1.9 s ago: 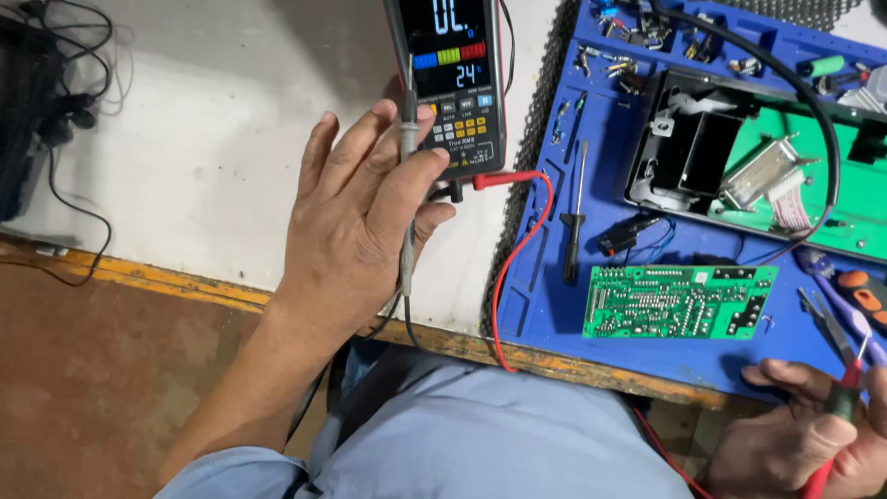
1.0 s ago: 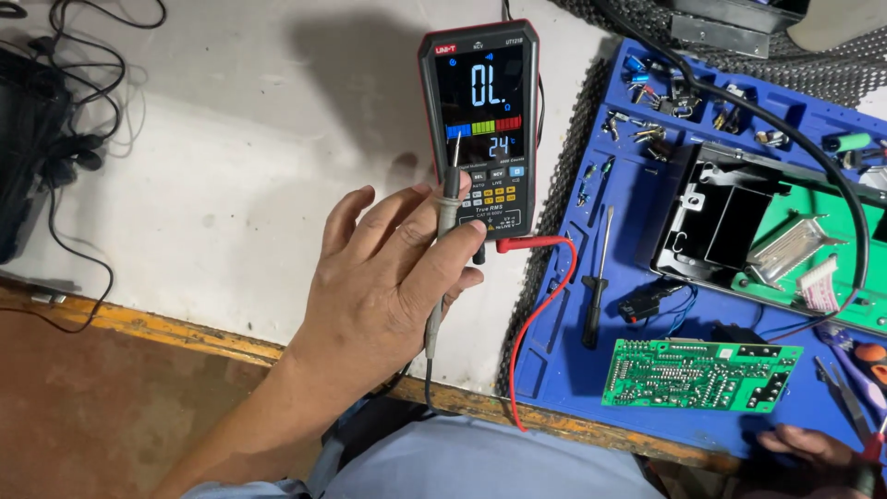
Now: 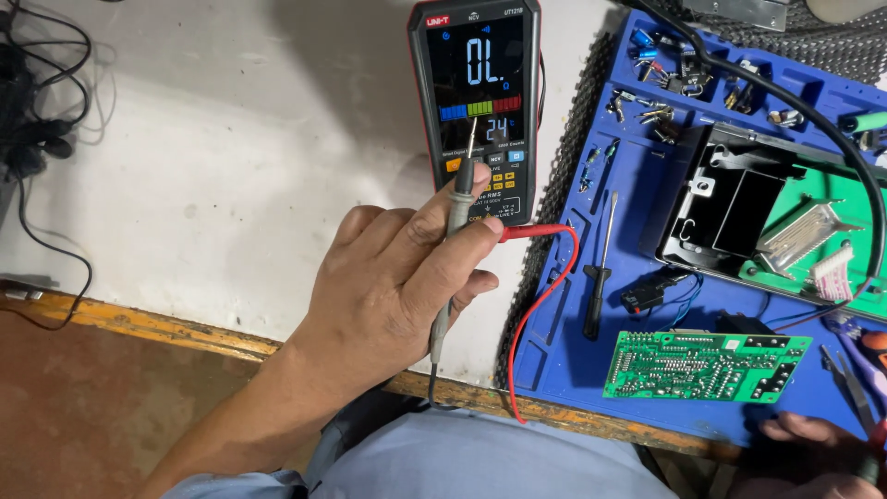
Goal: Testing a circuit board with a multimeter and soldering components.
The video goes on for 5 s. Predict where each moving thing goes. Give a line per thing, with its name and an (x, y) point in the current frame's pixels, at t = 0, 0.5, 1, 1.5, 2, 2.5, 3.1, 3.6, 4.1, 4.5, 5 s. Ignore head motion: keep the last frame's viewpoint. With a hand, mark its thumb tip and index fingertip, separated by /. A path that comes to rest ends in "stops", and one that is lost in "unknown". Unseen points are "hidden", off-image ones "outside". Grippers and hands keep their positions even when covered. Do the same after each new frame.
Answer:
gray multimeter probe: (452, 247) (449, 238) (451, 240) (451, 242) (449, 242) (449, 243) (449, 248) (498, 407) (496, 426) (499, 424) (496, 417)
red multimeter probe: (872, 457) (877, 466) (877, 466) (876, 467) (873, 468) (861, 466) (861, 467) outside (661, 466) (655, 467) (653, 471)
left hand: (495, 265)/(485, 226) (488, 257)/(481, 214) (489, 260)/(482, 220) (491, 264)/(479, 222) (494, 272)/(480, 221) (494, 274)/(482, 223) (492, 281)/(485, 224) (517, 433)/(544, 357) (550, 418)/(556, 384) (557, 409)/(557, 379) (552, 399)/(558, 373)
right hand: (848, 459)/(789, 423) (867, 495)/(825, 427) (869, 490)/(802, 429) (869, 496)/(806, 429) (863, 498)/(800, 428) (856, 496)/(822, 436) outside/(789, 427) outside (628, 439)/(652, 417) (619, 438)/(627, 406) (615, 440)/(626, 406)

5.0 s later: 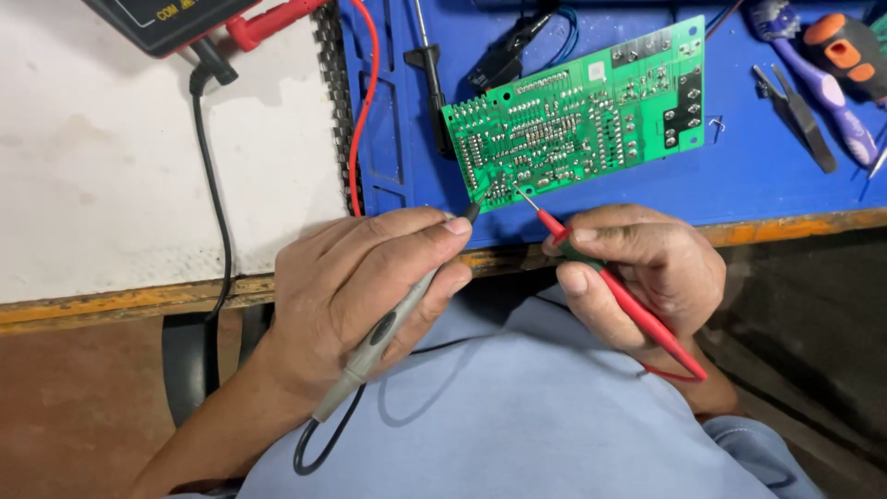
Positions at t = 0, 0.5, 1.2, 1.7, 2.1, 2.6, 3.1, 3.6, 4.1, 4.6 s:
gray multimeter probe: (396, 316) (393, 309) (420, 299) (391, 318) (384, 308) (387, 306) (385, 308) (386, 290) (388, 306) (394, 318)
red multimeter probe: (618, 291) (616, 289) (619, 286) (615, 283) (616, 290) (621, 282) (623, 288) (625, 288) (724, 283) (811, 287)
left hand: (465, 266)/(459, 232) (458, 260)/(460, 226) (475, 268)/(457, 238) (465, 270)/(453, 235) (455, 260)/(455, 225) (467, 258)/(458, 216) (464, 261)/(460, 217) (457, 244)/(461, 208) (461, 259)/(461, 228) (466, 267)/(466, 235)
right hand: (572, 272)/(575, 232) (563, 262)/(571, 230) (568, 249)/(579, 232) (562, 248)/(572, 229) (561, 265)/(532, 245) (573, 263)/(560, 223) (581, 271)/(572, 225) (576, 269)/(558, 229) (674, 258)/(696, 223) (775, 268)/(769, 227)

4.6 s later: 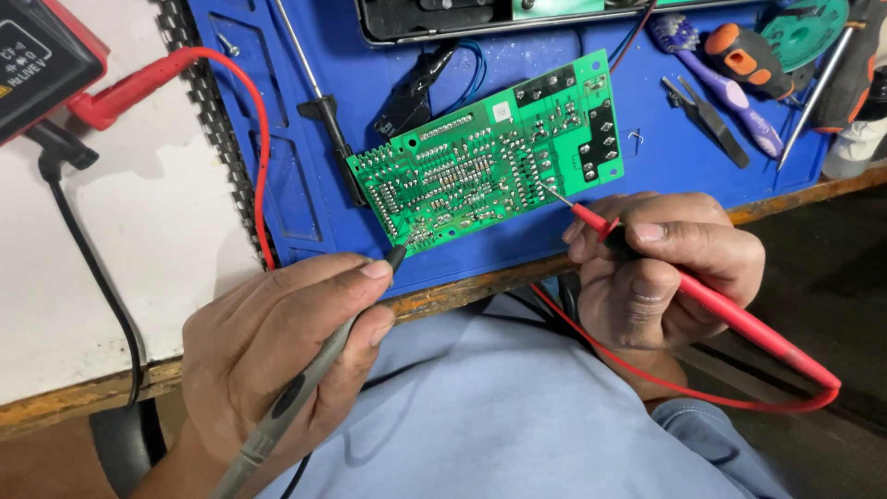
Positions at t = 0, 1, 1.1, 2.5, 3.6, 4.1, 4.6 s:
gray multimeter probe: (308, 377) (305, 365) (304, 364) (302, 387) (312, 361) (315, 361) (292, 360)
red multimeter probe: (693, 287) (615, 294) (615, 294) (625, 303) (660, 288) (651, 241) (645, 288)
left hand: (381, 309)/(374, 278) (389, 289)/(371, 257) (388, 290)/(370, 258) (386, 325)/(362, 294) (390, 296)/(379, 263) (377, 321)/(364, 285) (367, 295)/(367, 262)
right hand: (660, 274)/(655, 233) (569, 282)/(566, 237) (569, 282)/(566, 235) (574, 275)/(571, 241) (587, 257)/(588, 219) (588, 208)/(593, 182) (586, 266)/(585, 222)

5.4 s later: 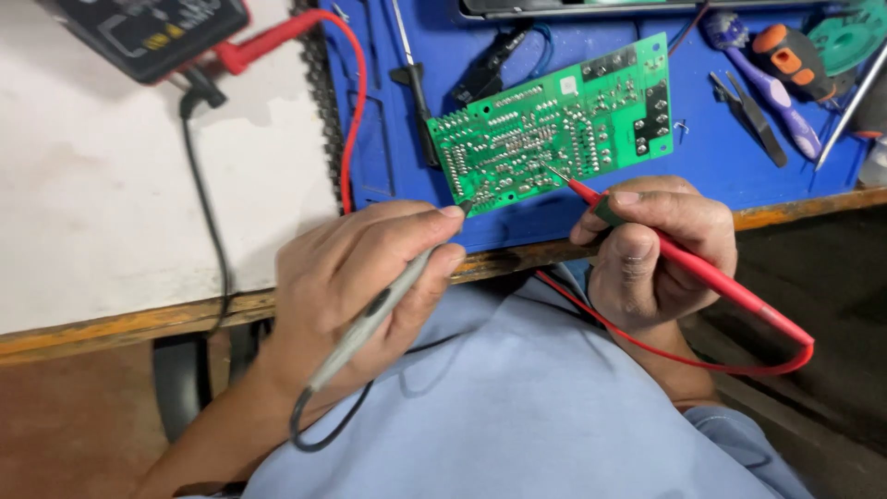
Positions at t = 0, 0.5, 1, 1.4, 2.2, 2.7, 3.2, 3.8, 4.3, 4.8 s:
gray multimeter probe: (385, 297) (410, 304) (410, 297) (409, 295) (386, 293) (384, 289) (383, 288) (392, 304) (403, 290) (400, 286)
red multimeter probe: (686, 259) (701, 262) (695, 261) (700, 264) (706, 258) (698, 257) (694, 258) (694, 269) (688, 255) (696, 260)
left hand: (451, 249)/(453, 219) (465, 278)/(458, 240) (462, 271)/(455, 235) (465, 269)/(462, 233) (454, 240)/(450, 213) (450, 238)/(446, 211) (453, 236)/(448, 208) (463, 252)/(459, 225) stops
right hand: (641, 234)/(634, 206) (649, 223)/(650, 201) (643, 226)/(642, 200) (648, 226)/(648, 204) (670, 235)/(655, 206) (662, 233)/(652, 208) (652, 230)/(641, 204) (641, 234)/(624, 211) (645, 224)/(644, 200) (648, 227)/(649, 207)

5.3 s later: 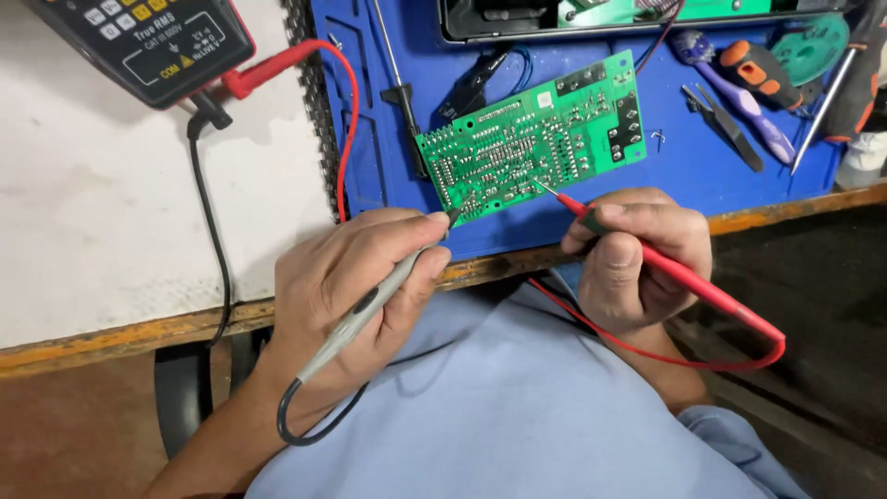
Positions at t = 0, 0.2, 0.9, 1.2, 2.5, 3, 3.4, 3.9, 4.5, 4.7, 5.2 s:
right hand: (623, 240)/(616, 216) (618, 240)/(614, 217) (621, 229)/(627, 209) (613, 227)/(621, 206) (623, 222)/(623, 204) (621, 220)/(614, 203) (636, 243)/(624, 221) (630, 240)/(621, 219) (631, 234)/(623, 216) (632, 234)/(622, 216) (641, 230)/(630, 210)

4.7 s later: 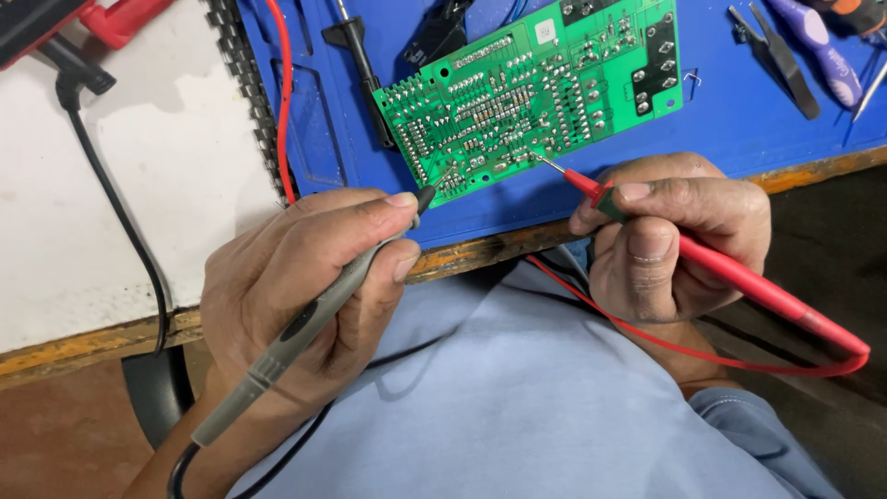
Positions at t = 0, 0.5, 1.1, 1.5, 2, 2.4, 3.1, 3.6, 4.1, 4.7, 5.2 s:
gray multimeter probe: (316, 313) (318, 311) (315, 311) (313, 314) (328, 309) (308, 317) (315, 307) (341, 302) (309, 326) (305, 303) (305, 294)
red multimeter probe: (707, 258) (713, 256) (728, 271) (719, 264) (696, 242) (710, 260) (699, 253) (700, 253) (690, 261) (623, 273) (624, 260)
left hand: (400, 247)/(397, 211) (402, 244)/(402, 209) (402, 244)/(398, 209) (403, 244)/(402, 214) (409, 266)/(391, 239) (397, 252)/(395, 221) (399, 247)/(400, 211) (417, 265)/(407, 231) (394, 266)/(392, 235) (384, 234)/(378, 202) (389, 228)/(378, 195)
right hand: (655, 221)/(641, 195) (667, 218)/(652, 187) (680, 231)/(666, 207) (668, 223)/(645, 200) (652, 210)/(645, 188) (661, 228)/(641, 199) (650, 220)/(638, 190) (648, 211)/(650, 184) (640, 224)/(634, 194) (575, 253)/(574, 212) (577, 231)/(572, 199)

